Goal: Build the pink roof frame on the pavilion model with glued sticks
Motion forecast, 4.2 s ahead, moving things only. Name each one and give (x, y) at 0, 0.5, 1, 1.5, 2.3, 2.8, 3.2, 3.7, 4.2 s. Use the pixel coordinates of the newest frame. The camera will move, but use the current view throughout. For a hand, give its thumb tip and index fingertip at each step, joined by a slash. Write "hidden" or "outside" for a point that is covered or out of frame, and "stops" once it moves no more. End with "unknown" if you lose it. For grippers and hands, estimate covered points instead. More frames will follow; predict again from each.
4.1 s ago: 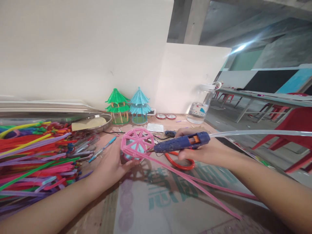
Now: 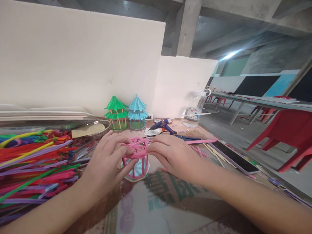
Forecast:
pink pipe-cleaner pavilion model: (137, 157) (137, 157) (137, 157) (138, 157) (137, 157) (138, 156) (138, 156) (134, 150) (137, 152)
right hand: (152, 150)/(145, 153) (153, 143)/(145, 150) (151, 146)/(144, 153) (152, 150)/(140, 154) (149, 154)/(143, 151) (155, 162)/(149, 166) (156, 161)/(150, 169) (155, 163)/(157, 162) (143, 159)/(142, 163)

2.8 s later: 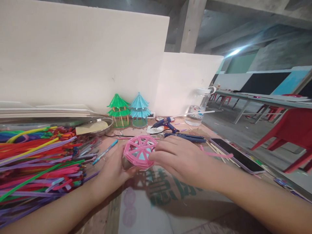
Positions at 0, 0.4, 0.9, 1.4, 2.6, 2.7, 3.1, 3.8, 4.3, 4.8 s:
pink pipe-cleaner pavilion model: (140, 153) (140, 153) (136, 147) (139, 149) (138, 156) stops
left hand: (140, 162)/(138, 144) (141, 162)/(137, 144) (138, 153)/(134, 139) (138, 156)/(135, 144) (136, 153)/(141, 152) (136, 152)/(141, 152) (136, 152)/(141, 152) (135, 151)/(141, 153) (131, 149)/(137, 152) (130, 149)/(134, 152)
right hand: (157, 159)/(152, 162) (158, 158)/(152, 166) (157, 160)/(159, 159) (146, 156)/(144, 160) (139, 167)/(142, 179) (139, 168)/(141, 180) (138, 167)/(140, 179) (144, 158)/(150, 171) (143, 161)/(142, 165) (144, 160)/(146, 171)

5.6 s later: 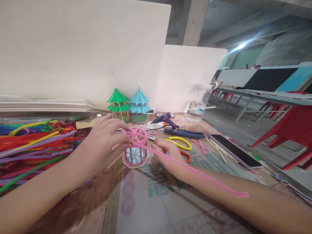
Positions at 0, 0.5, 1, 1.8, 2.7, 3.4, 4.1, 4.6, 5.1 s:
left hand: (130, 141)/(131, 143) (125, 137)/(126, 140) (126, 135)/(129, 137) (129, 139)/(130, 142) (127, 146)/(128, 133) (127, 147)/(129, 124) (135, 163)/(136, 122) (144, 168)/(148, 136) (144, 171)/(145, 132)
right hand: (150, 144)/(162, 155) (148, 145)/(145, 148) (143, 153)/(145, 162) (143, 153)/(143, 158) (144, 153)/(137, 156) (143, 154)/(136, 156) (146, 151)/(139, 156) (145, 155)/(138, 159) (145, 157)/(137, 161)

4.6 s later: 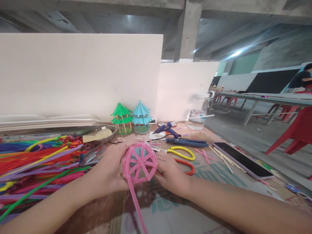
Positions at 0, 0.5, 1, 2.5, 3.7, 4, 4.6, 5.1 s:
pink pipe-cleaner pavilion model: (139, 163) (139, 164) (139, 163) (145, 167) (143, 165) (140, 174) (143, 168) (140, 165)
left hand: (146, 180)/(149, 148) (147, 183)/(146, 145) (143, 182)/(138, 142) (148, 189)/(144, 146) (139, 170)/(142, 138) (139, 152)/(137, 151) (137, 158)/(138, 143) (139, 162)/(140, 141)
right hand: (149, 166)/(141, 171) (149, 168)/(140, 173) (148, 168)/(142, 173) (142, 199)/(138, 144) (144, 177)/(143, 142) (147, 174)/(139, 153) (151, 168)/(143, 144) (152, 158)/(147, 136)

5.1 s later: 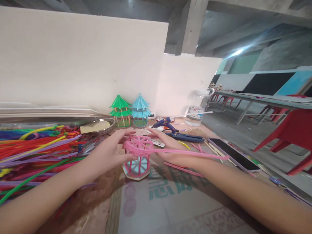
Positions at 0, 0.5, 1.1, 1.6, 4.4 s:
pink pipe-cleaner pavilion model: (138, 156) (140, 157) (140, 153) (139, 151) (136, 148)
left hand: (138, 154)/(139, 134) (140, 157)/(144, 136) (140, 164)/(140, 140) (138, 161)/(138, 141) (133, 153)/(132, 134)
right hand: (150, 150)/(146, 129) (162, 136)/(163, 139) (177, 128)/(173, 131) (163, 128)/(157, 133) (178, 133)/(176, 139)

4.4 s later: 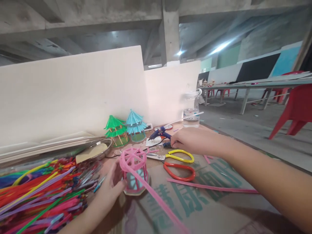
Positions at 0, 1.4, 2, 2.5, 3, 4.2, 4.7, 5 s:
pink pipe-cleaner pavilion model: (134, 170) (136, 173) (133, 180) (134, 171) (136, 169) stops
blue hot glue gun: (159, 133) (161, 127) (163, 148) (158, 168) (162, 171) (162, 170) stops
left hand: (130, 177)/(128, 154) (135, 180)/(136, 160) (131, 194)/(137, 162) (138, 181)/(133, 159) (135, 180)/(130, 163) stops
right hand: (175, 144)/(174, 151) (165, 134)/(163, 135) (163, 158)/(166, 160) (160, 180)/(175, 174) (163, 186)/(173, 176) (163, 185)/(172, 177) (163, 185)/(174, 176) (162, 182)/(173, 174)

